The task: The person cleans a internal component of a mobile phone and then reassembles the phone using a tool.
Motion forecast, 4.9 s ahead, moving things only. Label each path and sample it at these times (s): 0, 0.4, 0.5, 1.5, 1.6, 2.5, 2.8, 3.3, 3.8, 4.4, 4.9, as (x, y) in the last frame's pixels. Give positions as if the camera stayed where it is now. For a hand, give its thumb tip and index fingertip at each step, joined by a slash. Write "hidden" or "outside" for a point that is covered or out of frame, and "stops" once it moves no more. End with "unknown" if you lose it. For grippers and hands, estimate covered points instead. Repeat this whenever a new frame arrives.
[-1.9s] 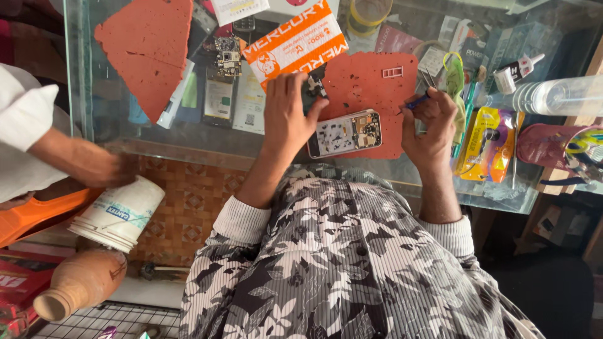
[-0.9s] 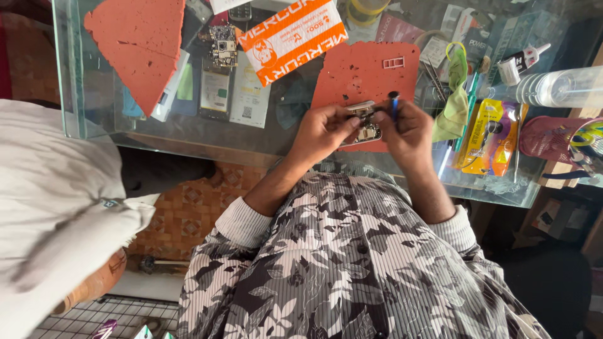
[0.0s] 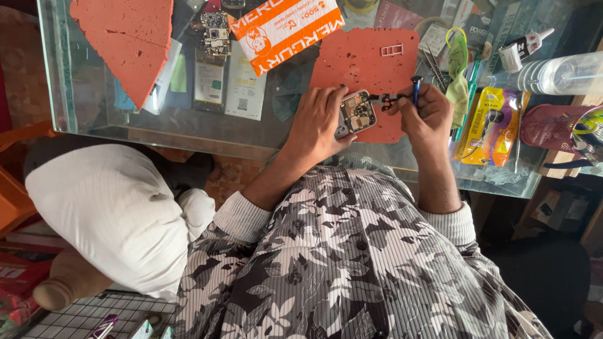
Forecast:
opened pink smartphone: (339, 119) (338, 116) (338, 116) (321, 92) (318, 91) (345, 126) (343, 127) (345, 125) (347, 131) (346, 134) (353, 137)
blue precision screwdriver: (416, 92) (414, 104) (411, 105) (409, 106) (408, 105) (389, 103) (389, 106) (404, 101) (399, 111) (398, 115) (417, 118)
small black phone board cover: (387, 102) (385, 103) (386, 103) (385, 101) (383, 102) (357, 99) (355, 102) (359, 99) (360, 106) (361, 111) (368, 116)
left hand: (351, 138)/(345, 88) (352, 136)/(342, 88) (352, 135)/(341, 89) (316, 100)/(320, 83) (318, 95)/(312, 89) (343, 117)/(339, 73) (341, 108)/(342, 76) (340, 100)/(346, 75) (349, 106)/(356, 82) (357, 109)/(359, 97) (354, 111)/(355, 108)
right hand: (402, 98)/(403, 95) (404, 104)/(408, 96) (404, 106)/(407, 96) (401, 107)/(407, 101) (399, 107)/(406, 101) (371, 104)/(380, 102) (372, 102)/(383, 102) (386, 102)/(387, 99) (376, 107)/(379, 105) (377, 107)/(385, 106) (392, 124)/(390, 110)

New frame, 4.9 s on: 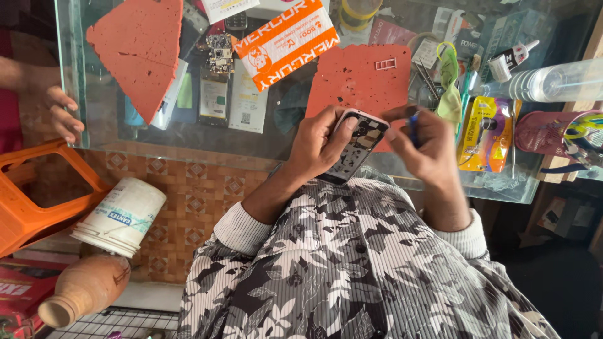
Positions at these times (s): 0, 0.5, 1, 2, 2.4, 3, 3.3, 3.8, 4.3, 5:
opened pink smartphone: (352, 147) (356, 154) (359, 158) (369, 157) (369, 156) (368, 151) (367, 152) (359, 155) (356, 148) (343, 120)
blue precision screwdriver: (414, 127) (400, 133) (400, 136) (409, 143) (409, 142) (404, 142) (410, 140) (402, 139) (403, 131) (463, 109)
small black phone board cover: (367, 127) (366, 140) hidden hidden hidden hidden hidden (368, 139) (368, 128) (351, 112)
left hand: (352, 122)/(354, 120) (365, 137)/(358, 134) (370, 142)/(363, 140) (374, 149)/(364, 147) (370, 144)/(360, 146) (376, 146)/(369, 133) (378, 147)/(367, 139) (358, 129)/(356, 138) (355, 121)/(364, 101) (346, 102)/(353, 92)
right hand: (390, 134)/(388, 120) (377, 142)/(380, 139) (378, 143)/(381, 139) (377, 149)/(387, 147) (381, 148)/(383, 142) (384, 150)/(390, 146) (385, 149)/(392, 146) (384, 140)/(388, 141) (387, 131)/(388, 121) (449, 112)/(460, 106)

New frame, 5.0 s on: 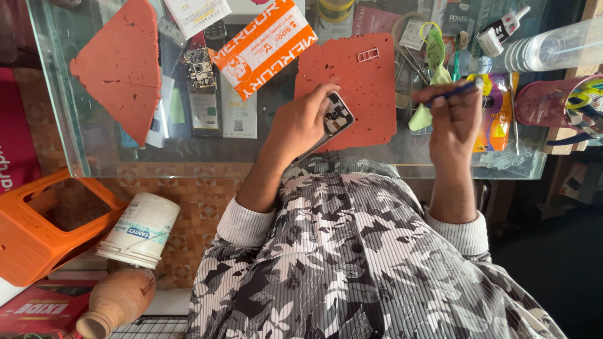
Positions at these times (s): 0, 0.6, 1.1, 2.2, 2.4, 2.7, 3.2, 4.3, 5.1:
opened pink smartphone: (327, 121) (327, 135) stops
blue precision screwdriver: (450, 93) (405, 104) (398, 100) (382, 125) (374, 123) (366, 97) (364, 96) (361, 89) (381, 94)
small black phone board cover: (336, 109) (352, 110) (352, 110) hidden hidden hidden hidden hidden hidden
left hand: (328, 101)/(333, 90) (336, 79)/(332, 70) (336, 73)/(334, 76) (350, 126)/(331, 113) (353, 118)/(337, 101) (339, 106)/(338, 85) (339, 110)/(341, 87) (334, 84)/(332, 83) (336, 104)/(331, 94)
right hand: (436, 98)/(448, 91) (396, 106)/(427, 99) (392, 108)/(416, 94) (372, 130)/(408, 128) (370, 124)/(391, 124) (366, 103)/(381, 94) (366, 100)/(380, 92) (359, 97)/(377, 85) (367, 100)/(401, 90)

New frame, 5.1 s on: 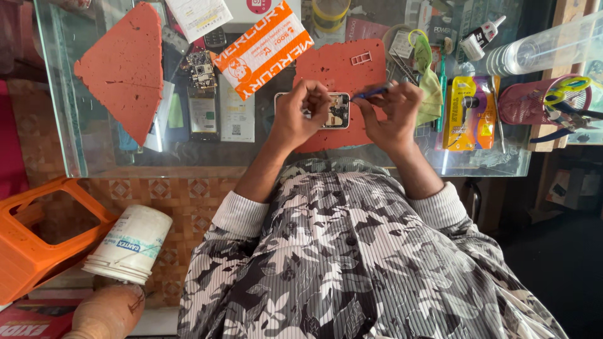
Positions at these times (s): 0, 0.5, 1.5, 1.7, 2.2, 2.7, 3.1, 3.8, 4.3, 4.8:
blue precision screwdriver: (371, 93) (371, 114) (353, 124) (352, 125) (354, 125) (355, 126) (355, 127) (352, 128) (347, 121) (346, 125)
left hand: (329, 104)/(324, 95) (338, 118)/(319, 107) (334, 130)/(335, 110) (334, 132)/(334, 112) (333, 130)/(334, 109) (330, 128)/(333, 107) (338, 140)/(333, 105) (337, 134)/(331, 106) (337, 130)/(326, 104) (334, 129)/(324, 104)
right hand: (358, 100)/(390, 89) (359, 118)/(399, 113) (355, 130)/(366, 118) (355, 131)/(365, 118) (356, 131)/(366, 120) (356, 132)/(368, 120) (356, 132)/(366, 121) (342, 131)/(361, 120) (345, 124)/(358, 116) (338, 125)/(348, 121)

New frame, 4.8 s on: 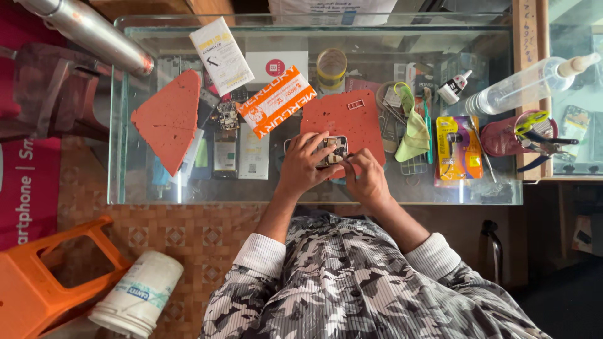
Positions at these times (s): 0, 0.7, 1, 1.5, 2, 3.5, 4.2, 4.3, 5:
opened pink smartphone: (318, 153) (335, 161) (335, 161) (335, 161) (335, 161) (335, 161) (335, 161) (335, 161) (339, 155)
blue precision screwdriver: (350, 162) (371, 170) (376, 168) (398, 155) (399, 152) (387, 158) (365, 154) stops
left hand: (340, 166)/(331, 146) (322, 133)/(320, 126) (330, 128)/(326, 128) (323, 124)/(323, 121) (333, 131)/(328, 130) (361, 158)/(349, 147) (339, 162)/(345, 145) (339, 163)/(345, 146) (337, 148)/(340, 136)
right hand: (343, 163)/(352, 159) (370, 173)/(387, 166) (375, 172)/(390, 167) (394, 162)/(416, 153) (394, 159)/(418, 151) (379, 161)/(405, 158) (363, 160)/(377, 152) (364, 160)/(376, 153) (352, 157)/(369, 145)

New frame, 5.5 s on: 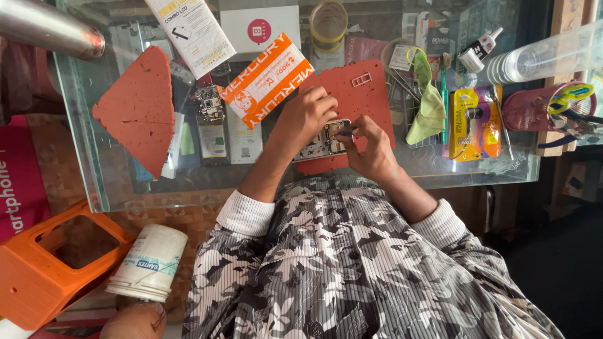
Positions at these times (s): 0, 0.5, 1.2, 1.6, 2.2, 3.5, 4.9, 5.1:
blue precision screwdriver: (347, 133) (345, 132) (347, 128) (346, 128) (372, 137) (352, 142) (349, 147) (346, 151)
left hand: (334, 112)/(332, 108) (343, 109)/(336, 110) (319, 125)/(307, 114) (323, 131)/(308, 117) (341, 141)/(326, 128) (332, 148)/(334, 134) (330, 143)/(332, 130) (325, 124)/(325, 113)
right hand: (339, 136)/(356, 127) (340, 135)/(350, 127) (341, 132)/(357, 125) (345, 130)/(359, 126) (361, 139)/(392, 137) (353, 148)/(363, 142) (348, 151)/(359, 148) (343, 161)/(357, 157)

